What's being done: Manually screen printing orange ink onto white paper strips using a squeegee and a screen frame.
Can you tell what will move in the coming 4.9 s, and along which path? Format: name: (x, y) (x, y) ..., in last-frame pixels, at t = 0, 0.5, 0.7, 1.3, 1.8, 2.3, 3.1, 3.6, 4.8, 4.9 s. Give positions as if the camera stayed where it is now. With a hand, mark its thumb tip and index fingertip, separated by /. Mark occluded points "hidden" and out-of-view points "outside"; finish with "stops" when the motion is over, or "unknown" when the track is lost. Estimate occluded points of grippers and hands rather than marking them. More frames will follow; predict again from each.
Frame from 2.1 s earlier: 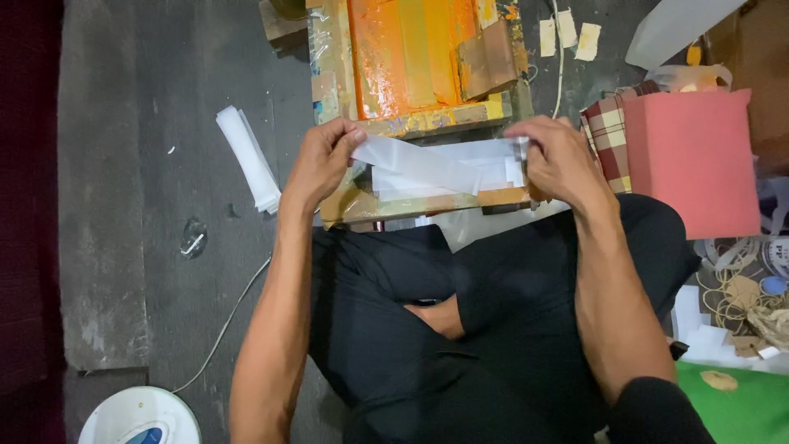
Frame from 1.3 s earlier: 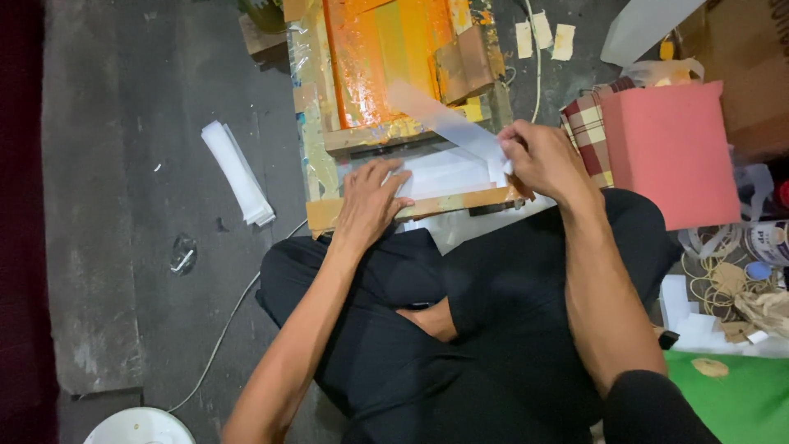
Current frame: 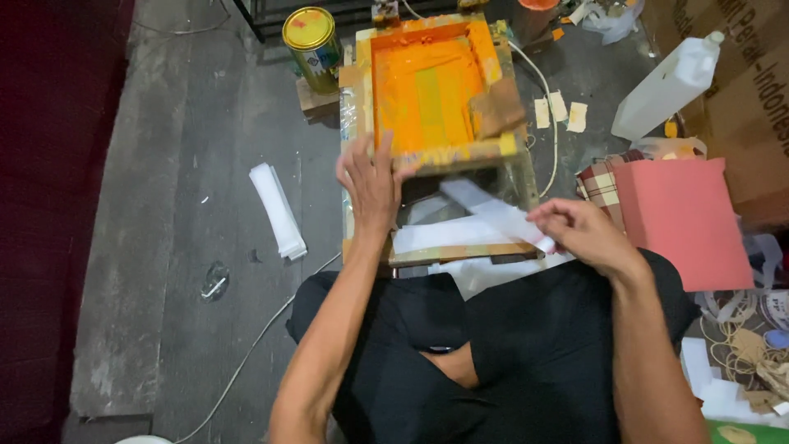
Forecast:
white paper strip: (496, 212) (443, 154) (442, 153) (431, 133) (432, 132) (432, 133) hidden hidden hidden hidden
wooden screen frame with orange ink: (434, 89) (431, 56) (432, 55) (432, 47) (432, 43) (433, 46) (434, 99) (434, 102) (410, 89) (410, 89)
wooden squeegee: (497, 109) (497, 109) (497, 109) (497, 109) (497, 109) (497, 109) (497, 109) (497, 109) (415, 75) (414, 83)
left hand: (413, 164)/(387, 133) (396, 89)/(359, 50) (403, 81)/(364, 42) (401, 70)/(363, 32) (400, 66)/(362, 28) (402, 68)/(364, 31) (421, 184)/(403, 152) (414, 169)/(381, 139) (365, 130)/(353, 112) (364, 130)/(352, 111)
right hand: (539, 224)/(528, 219) (470, 198)/(469, 183) (444, 219)/(449, 192) (434, 206)/(440, 174) (433, 207)/(440, 176) (434, 210)/(440, 175) (468, 204)/(465, 208) (497, 172)/(500, 167) (422, 89)/(427, 89) (423, 97)/(427, 97)

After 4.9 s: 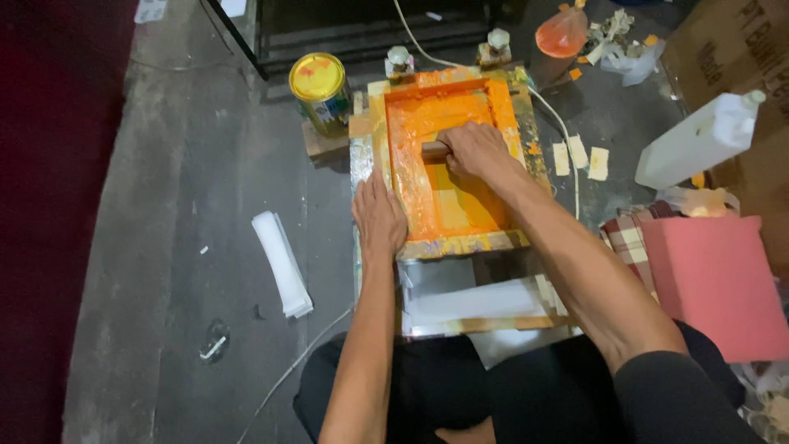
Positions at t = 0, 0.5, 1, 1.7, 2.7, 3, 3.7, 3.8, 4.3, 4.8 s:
wooden squeegee: (449, 150) (459, 213) (458, 212) (450, 164) (453, 163) (447, 144) (455, 227) (457, 226) (456, 144) (453, 169)
right hand: (453, 155)/(457, 156) (464, 215)/(470, 216) (465, 216)/(474, 218) (455, 168)/(458, 167) (462, 172)/(468, 171) (452, 150)/(456, 152) (464, 230)/(469, 231) (466, 228)/(472, 228) (458, 150)/(462, 151) (462, 173)/(462, 172)

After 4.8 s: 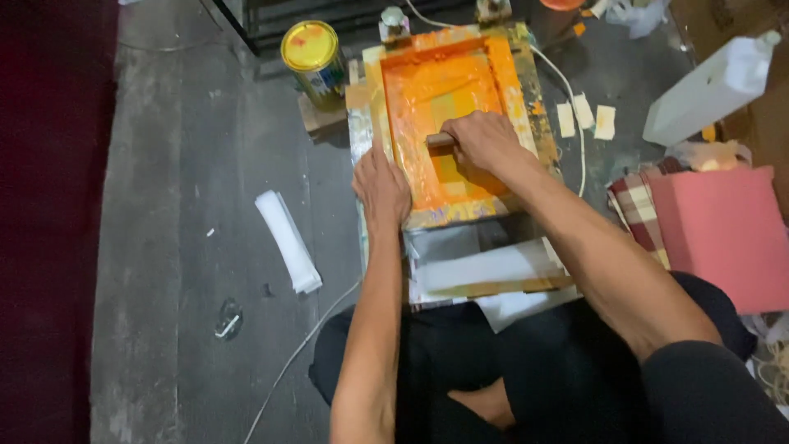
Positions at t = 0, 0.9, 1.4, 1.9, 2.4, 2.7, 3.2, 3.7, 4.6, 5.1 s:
wooden squeegee: (454, 142) (453, 148) (450, 132) (458, 191) (451, 148) (446, 115) (450, 169) (459, 189) (446, 157) (453, 178)
left hand: (395, 164)/(377, 138) (397, 178)/(381, 154) (394, 171)/(377, 146) (390, 171)/(373, 143) (394, 176)/(378, 151) (392, 172)/(376, 147) (388, 160)/(371, 136) (388, 163)/(372, 138) (386, 161)/(369, 134) (386, 152)/(371, 127)
right hand: (462, 146)/(463, 145) (462, 153)/(469, 154) (453, 135)/(457, 136) (466, 197)/(472, 197) (460, 156)/(468, 154) (447, 120)/(455, 123) (458, 174)/(460, 174) (467, 195)/(476, 195) (453, 163)/(455, 164) (465, 185)/(471, 183)

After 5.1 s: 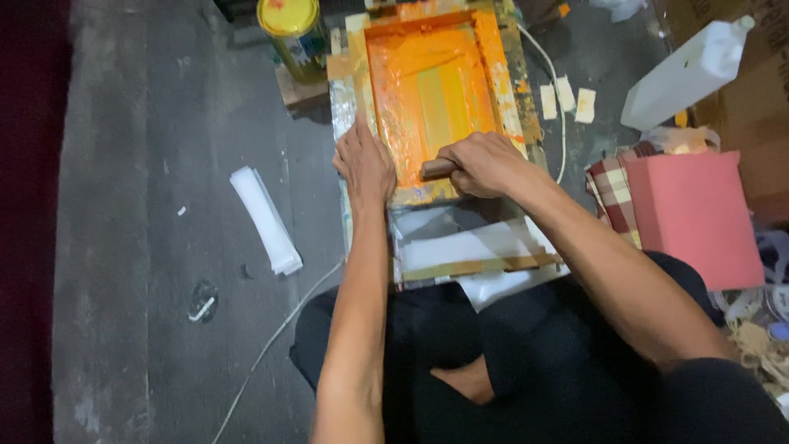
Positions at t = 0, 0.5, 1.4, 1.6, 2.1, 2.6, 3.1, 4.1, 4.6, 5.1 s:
wooden squeegee: (450, 168) (436, 90) (450, 173) (441, 145) (428, 101) (439, 161) (439, 144) (442, 160) (444, 168) (429, 95)
right hand: (462, 175)/(469, 174) (440, 95)/(445, 99) (462, 181)/(469, 180) (452, 151)/(459, 154) (434, 106)/(440, 105) (452, 166)/(442, 159) (455, 149)/(462, 148) (451, 166)/(455, 164) (453, 175)/(462, 174) (433, 101)/(440, 101)

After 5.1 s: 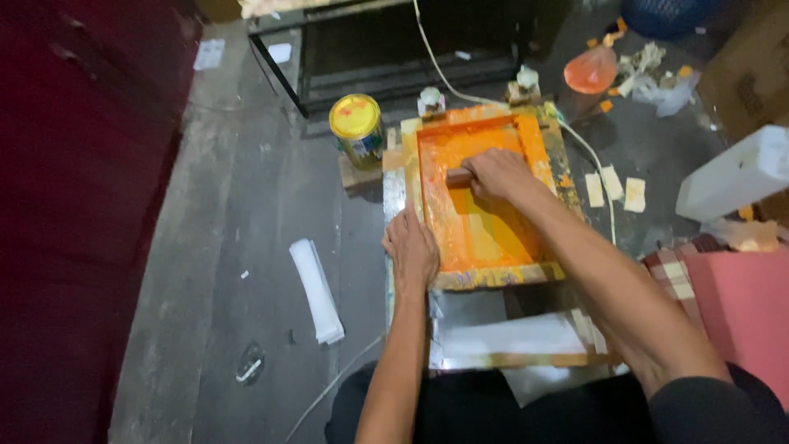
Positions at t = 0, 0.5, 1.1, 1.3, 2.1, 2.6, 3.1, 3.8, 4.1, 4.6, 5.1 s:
wooden screen frame with orange ink: (478, 195) (478, 195) (478, 195) (478, 195) (478, 195) (478, 195) (488, 208) (487, 170) (497, 152) (493, 149) (490, 149)
wooden squeegee: (472, 176) (476, 211) (484, 245) (484, 244) (536, 203) (540, 201) (552, 194) stops
left hand: (424, 226)/(410, 202) (421, 219)/(407, 195) (421, 219)/(406, 194) (421, 218)/(408, 195) (421, 210)/(407, 189) (426, 233)/(407, 208) (445, 299)/(413, 264) (427, 223)/(392, 199) (430, 197)/(396, 176) (427, 197)/(395, 176) (432, 205)/(397, 185)
right hand: (475, 181)/(483, 181) (486, 220)/(489, 221) (494, 261)/(499, 261) (496, 260)/(497, 259) (538, 212)/(563, 184) (556, 229)/(585, 204) (579, 302)/(588, 261) (571, 288)/(580, 253) (525, 294)/(521, 266) (505, 302)/(493, 273) (497, 294)/(500, 283)

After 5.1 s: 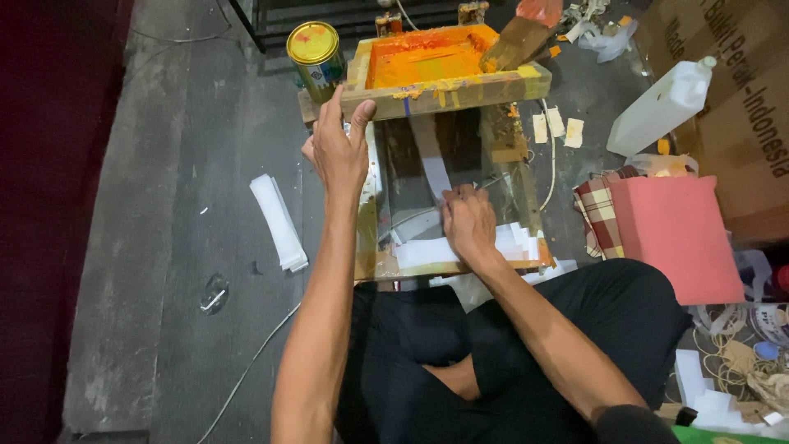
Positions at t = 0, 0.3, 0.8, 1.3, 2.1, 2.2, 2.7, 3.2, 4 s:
white paper strip: (430, 158) (433, 193) (459, 238) (397, 184) (191, 187) (202, 181) (240, 194) (238, 192) (322, 192)
wooden screen frame with orange ink: (439, 69) (439, 70) (435, 109) stops
left hand: (373, 99)/(342, 86) (376, 113)/(346, 101) (394, 192)/(369, 172) (320, 182)/(329, 176) (216, 203)/(226, 197) (227, 203)/(236, 202) (257, 211)/(250, 211) (243, 204)/(231, 206) (468, 246)/(473, 214)
right hand: (442, 206)/(445, 197) (466, 214)/(460, 212) (510, 216)/(508, 201) (436, 180)/(430, 159) (244, 232)/(255, 217) (245, 233)/(254, 225) (266, 226)/(273, 227) (272, 210)/(282, 207) (524, 217)/(528, 199)

